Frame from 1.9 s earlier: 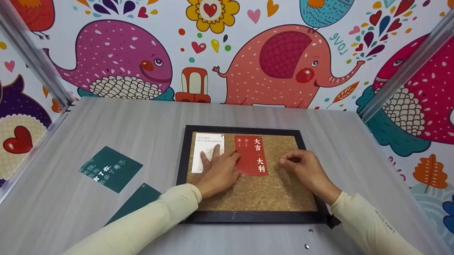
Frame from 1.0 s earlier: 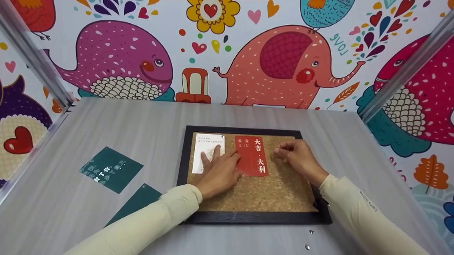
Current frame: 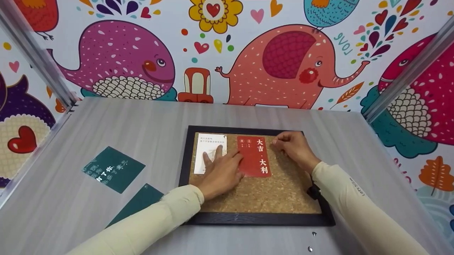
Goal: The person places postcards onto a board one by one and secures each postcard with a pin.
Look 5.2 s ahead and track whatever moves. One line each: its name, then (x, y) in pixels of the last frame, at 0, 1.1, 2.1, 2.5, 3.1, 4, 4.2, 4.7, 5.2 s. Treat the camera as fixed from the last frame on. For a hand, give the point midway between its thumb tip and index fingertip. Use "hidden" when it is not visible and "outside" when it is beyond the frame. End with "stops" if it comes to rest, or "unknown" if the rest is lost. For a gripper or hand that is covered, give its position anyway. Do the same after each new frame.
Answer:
silver thumbtack: (272, 144) (261, 138) (261, 138) (261, 138) (261, 138) (263, 139) (263, 139) hidden hidden
right hand: (273, 145) (263, 141) stops

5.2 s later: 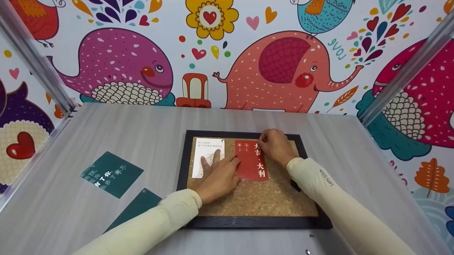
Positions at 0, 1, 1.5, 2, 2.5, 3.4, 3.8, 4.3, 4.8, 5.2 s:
right hand: (258, 146) (258, 146) (257, 146) (261, 145) (281, 144) (296, 155) (302, 160) (309, 167) (311, 171) (310, 173)

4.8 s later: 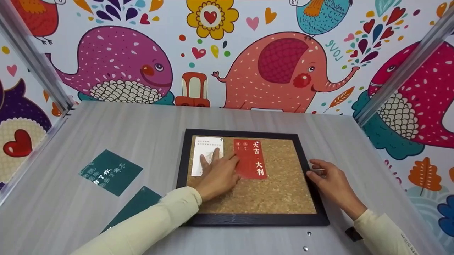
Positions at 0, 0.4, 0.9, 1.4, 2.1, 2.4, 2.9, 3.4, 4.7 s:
dark green postcard with four lines of white text: (134, 205) (134, 205) (134, 205) (134, 205) (134, 205) (134, 205) (134, 205) (134, 205) (137, 222)
left hand: (240, 170) (240, 170) (240, 169) (239, 170) (222, 173) (214, 179) (203, 183) (187, 187) (136, 225)

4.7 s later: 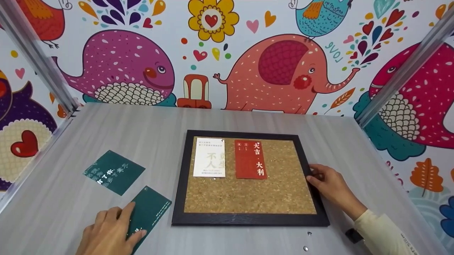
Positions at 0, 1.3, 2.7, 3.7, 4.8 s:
dark green postcard with four lines of white text: (139, 220) (139, 210) (129, 201) (155, 187) (201, 184)
left hand: (138, 224) (130, 218) (119, 199) (145, 184) (192, 180)

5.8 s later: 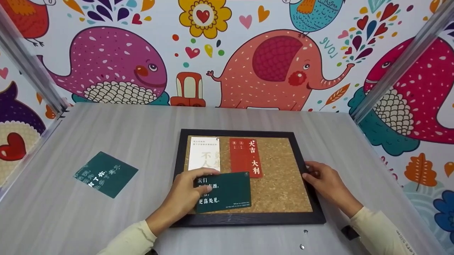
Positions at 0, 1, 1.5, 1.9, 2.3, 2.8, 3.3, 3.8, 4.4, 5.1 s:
left hand: (216, 184) (218, 185) (216, 186) (215, 188) (216, 185) (210, 192) (206, 200) stops

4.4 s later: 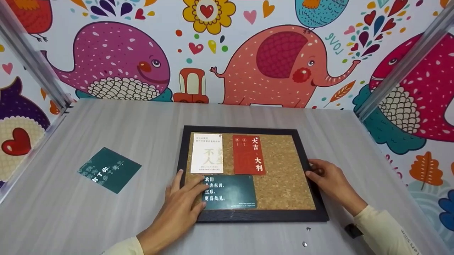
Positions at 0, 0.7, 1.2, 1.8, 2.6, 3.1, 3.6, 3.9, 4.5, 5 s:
right hand: (307, 169) (307, 170) (307, 170) (311, 181) (312, 200) (311, 220) (309, 231) (308, 236) (307, 236) (306, 241)

